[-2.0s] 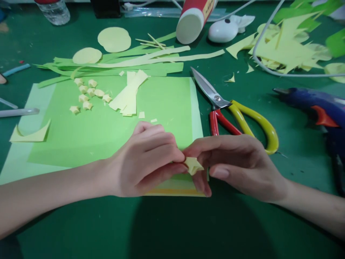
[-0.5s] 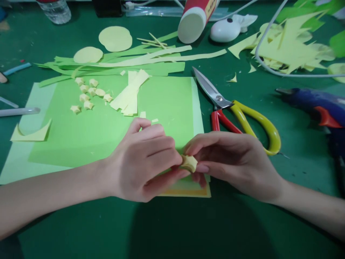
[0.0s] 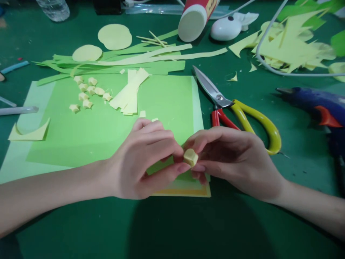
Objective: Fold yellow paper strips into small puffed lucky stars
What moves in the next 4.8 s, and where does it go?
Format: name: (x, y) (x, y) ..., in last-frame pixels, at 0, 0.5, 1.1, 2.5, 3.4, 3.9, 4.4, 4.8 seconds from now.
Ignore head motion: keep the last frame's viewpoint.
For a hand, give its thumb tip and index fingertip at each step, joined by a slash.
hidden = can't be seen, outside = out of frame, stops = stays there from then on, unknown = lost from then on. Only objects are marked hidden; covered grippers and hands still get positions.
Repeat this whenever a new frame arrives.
puffed yellow paper star: (190, 158) (187, 161) (187, 157) (183, 162) (177, 154) (171, 52) hidden hidden
long yellow paper strip: (157, 59) (157, 59) (157, 59) (157, 59) (157, 59) (157, 59) (126, 50) (140, 38)
left hand: (187, 164)/(175, 170) (179, 164)/(174, 166) (180, 163)/(173, 166) (186, 168)/(170, 176) (185, 158)/(161, 171) (179, 173)/(174, 193) (180, 179)/(170, 196) (181, 183)/(169, 199)
right hand: (191, 168)/(194, 155) (187, 170)/(183, 156) (187, 168)/(187, 159) (185, 168)/(194, 178) (179, 151)/(179, 165) (155, 59)/(155, 51) (147, 61)/(146, 53) unknown

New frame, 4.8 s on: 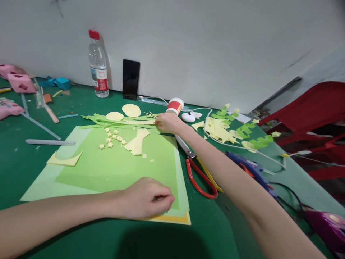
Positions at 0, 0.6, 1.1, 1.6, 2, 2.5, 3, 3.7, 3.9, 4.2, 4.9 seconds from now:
long yellow paper strip: (155, 123) (170, 122) (160, 145) (153, 193) (158, 202) (163, 201) (149, 179) (150, 179) (150, 182) (148, 181) (144, 181)
left hand: (173, 201)/(166, 216) (165, 163)/(165, 176) (148, 127)/(152, 133) (159, 146)/(151, 155) (165, 160)/(163, 152) (163, 150)/(161, 150) (166, 159)/(167, 157) (166, 152)/(160, 156) (165, 152)/(158, 159) (165, 152)/(158, 156) (168, 158)/(164, 165)

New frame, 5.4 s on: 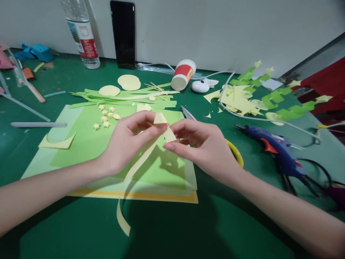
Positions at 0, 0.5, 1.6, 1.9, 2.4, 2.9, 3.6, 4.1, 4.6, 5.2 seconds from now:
long yellow paper strip: (137, 165) (138, 162) (149, 162) (154, 165) (179, 167) (194, 168) (196, 147) (195, 150) (186, 136) (186, 144)
left hand: (167, 125)/(165, 130) (170, 132)/(167, 136) (163, 129)/(168, 134) (168, 137)/(178, 142) (165, 123)/(173, 118) (170, 131)/(177, 130) (166, 150)/(195, 126) (177, 140)/(179, 134) (173, 132)/(175, 128) (177, 147)/(177, 144)
right hand: (162, 149)/(169, 143) (163, 141)/(169, 142) (166, 138)/(176, 134) (166, 137)/(179, 133) (172, 131)/(176, 127) (170, 139)/(176, 116) (178, 135)/(182, 138) (176, 141)/(183, 143) (193, 140)/(199, 145) (183, 147)/(184, 153)

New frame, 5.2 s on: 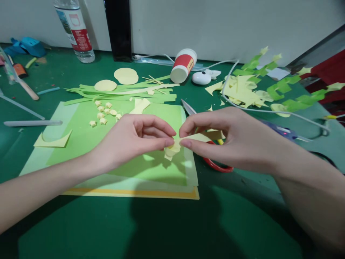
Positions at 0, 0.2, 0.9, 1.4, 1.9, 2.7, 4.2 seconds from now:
long yellow paper strip: (186, 140) (186, 142) (173, 155) (176, 137) (178, 135) (172, 145) (171, 142)
left hand: (176, 142)/(176, 140) (173, 146)/(176, 136) (175, 149)/(178, 137) (180, 146)/(181, 128) (176, 135)/(176, 133) (176, 122)/(176, 118) (168, 124)/(173, 130)
right hand: (182, 143)/(184, 149) (181, 146)/(181, 152) (178, 147)/(178, 155) (180, 133)/(184, 140) (181, 133)/(185, 142) (173, 139)/(176, 144) (174, 131)/(177, 139)

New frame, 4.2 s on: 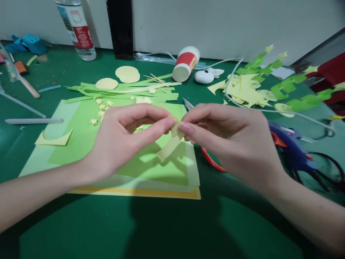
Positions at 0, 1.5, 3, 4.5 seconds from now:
long yellow paper strip: (174, 141) (174, 123) (177, 154) (173, 146)
left hand: (171, 123)/(177, 129) (181, 133)/(172, 145) (176, 143)/(169, 151) (178, 138)/(172, 147)
right hand: (177, 130)/(180, 138) (180, 131)/(182, 135) (177, 133)/(192, 154) (178, 144)/(188, 157)

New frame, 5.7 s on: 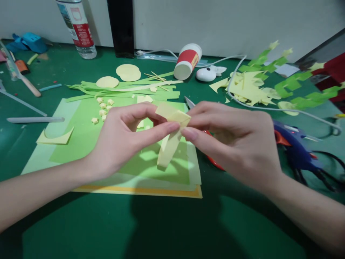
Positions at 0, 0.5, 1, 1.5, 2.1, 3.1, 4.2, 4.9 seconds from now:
long yellow paper strip: (173, 138) (175, 130) (176, 145) (179, 153) (187, 144) (182, 147) (178, 132) (180, 141)
left hand: (179, 127)/(178, 129) (179, 142)/(172, 142) (178, 138)/(172, 144) (179, 139)/(169, 163) (182, 145)/(170, 162) (174, 128)/(171, 137) (185, 137)/(182, 136) (182, 138)/(180, 136)
right hand: (182, 131)/(186, 142) (181, 129)/(182, 140) (183, 125)/(188, 143) (183, 129)/(202, 153) (191, 132)/(208, 160) (185, 131)/(189, 144) (188, 135)/(196, 143) (192, 137)/(205, 149)

